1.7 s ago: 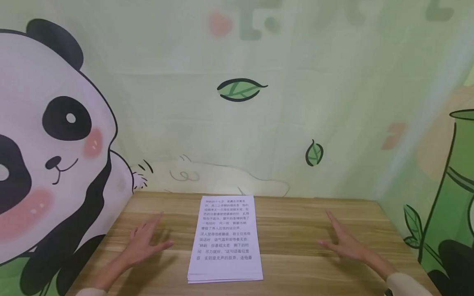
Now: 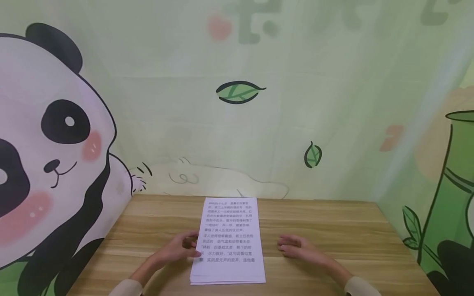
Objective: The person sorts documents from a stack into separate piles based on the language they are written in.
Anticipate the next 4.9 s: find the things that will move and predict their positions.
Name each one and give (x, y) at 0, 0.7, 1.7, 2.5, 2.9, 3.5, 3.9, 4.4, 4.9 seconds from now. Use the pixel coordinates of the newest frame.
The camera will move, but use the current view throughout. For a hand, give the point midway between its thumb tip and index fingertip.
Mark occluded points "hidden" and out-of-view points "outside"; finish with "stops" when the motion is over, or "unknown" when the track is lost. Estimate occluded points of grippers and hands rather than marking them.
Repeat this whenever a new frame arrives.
sheet with Chinese text: (229, 237) (234, 237) (259, 237) (259, 237) (259, 237) (258, 238) (260, 236) (260, 236) (255, 234)
left hand: (201, 236) (205, 234) (228, 231) (231, 238) (232, 239) (230, 232) (227, 234) (228, 238) (223, 237)
right hand: (276, 234) (263, 237) (285, 237) (278, 237) (280, 237) (282, 235) (283, 236) (285, 238) (281, 237)

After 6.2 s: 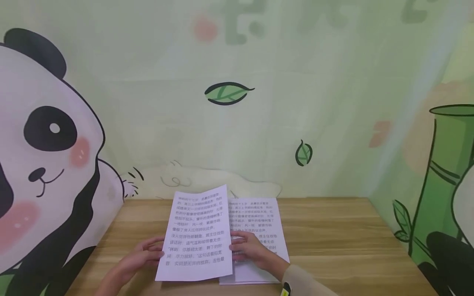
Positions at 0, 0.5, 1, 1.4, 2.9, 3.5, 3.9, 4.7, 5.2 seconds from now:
sheet with Chinese text: (197, 234) (176, 237) stops
sheet with Chinese text: (256, 229) (256, 229) (256, 229) (256, 229) (256, 229) (256, 229) (252, 238) stops
left hand: (170, 238) (149, 242) (146, 243) (147, 241) (199, 231) (219, 236) (220, 240) (222, 237) (224, 241)
right hand: (228, 233) (207, 236) (202, 238) (202, 237) (257, 234) (281, 234) (278, 237) stops

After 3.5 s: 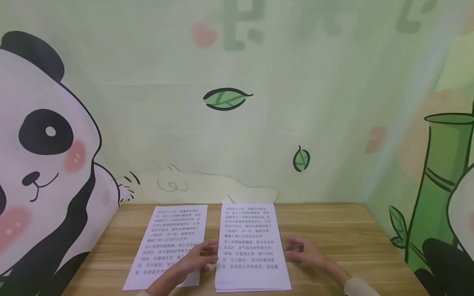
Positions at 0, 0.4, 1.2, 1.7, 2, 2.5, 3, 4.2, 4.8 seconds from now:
sheet with Chinese text: (251, 243) (251, 243) (250, 246) (251, 246) (252, 246) (252, 239) (239, 233) (175, 239) (172, 243)
left hand: (217, 241) (218, 245) (219, 242) (221, 246) (220, 249) (218, 246) (206, 242) (145, 244) (141, 250)
right hand: (279, 239) (275, 242) (275, 240) (275, 242) (275, 242) (278, 240) (267, 239) (206, 237) (200, 241)

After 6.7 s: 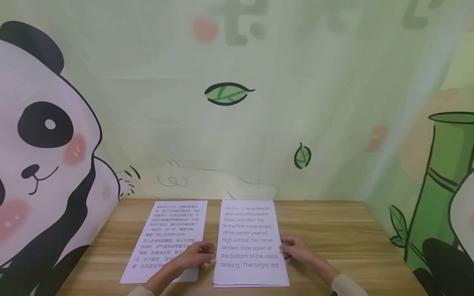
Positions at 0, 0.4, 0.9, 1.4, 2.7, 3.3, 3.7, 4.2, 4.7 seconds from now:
sheet with English text: (250, 239) (250, 239) (251, 243) (252, 244) (286, 233) (326, 244) stops
left hand: (213, 243) (217, 245) (220, 243) (221, 246) (250, 238) (289, 242) (293, 240) (288, 238) (254, 236)
right hand: (274, 235) (275, 237) (275, 235) (275, 239) (310, 235) (346, 241) (350, 242) (352, 238) (337, 228)

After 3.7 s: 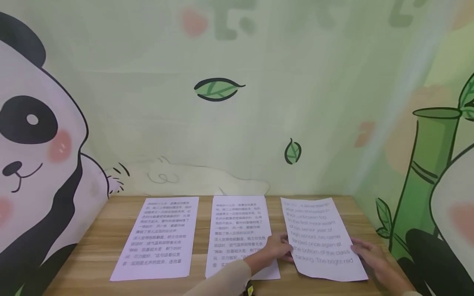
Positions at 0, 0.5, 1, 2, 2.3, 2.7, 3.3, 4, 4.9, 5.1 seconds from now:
sheet with Chinese text: (241, 234) (241, 234) (241, 234) (241, 234) (236, 234) (237, 235) (237, 238) (236, 239) (234, 230) (230, 228)
left hand: (284, 234) (279, 232) (246, 231) (206, 238) (208, 239) (209, 239) (208, 238) (206, 242) (202, 233) (198, 231)
right hand: (339, 235) (340, 231) (326, 222) (268, 235) (266, 237) (266, 236) (265, 236) (263, 238) (263, 232) (258, 231)

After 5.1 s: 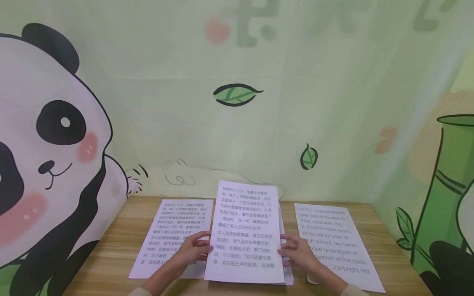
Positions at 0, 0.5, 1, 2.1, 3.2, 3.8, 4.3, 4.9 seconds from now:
sheet with Chinese text: (246, 231) (221, 230) (190, 234) (178, 236) stops
sheet with English text: (287, 275) (287, 275) (287, 275) (287, 275) (287, 275) (255, 237) stops
left hand: (212, 233) (190, 231) (162, 233) (147, 234) (217, 241) (223, 240) (224, 238) (225, 236)
right hand: (273, 236) (250, 232) (220, 233) (213, 232) (278, 234) (282, 239) (280, 238) (279, 236)

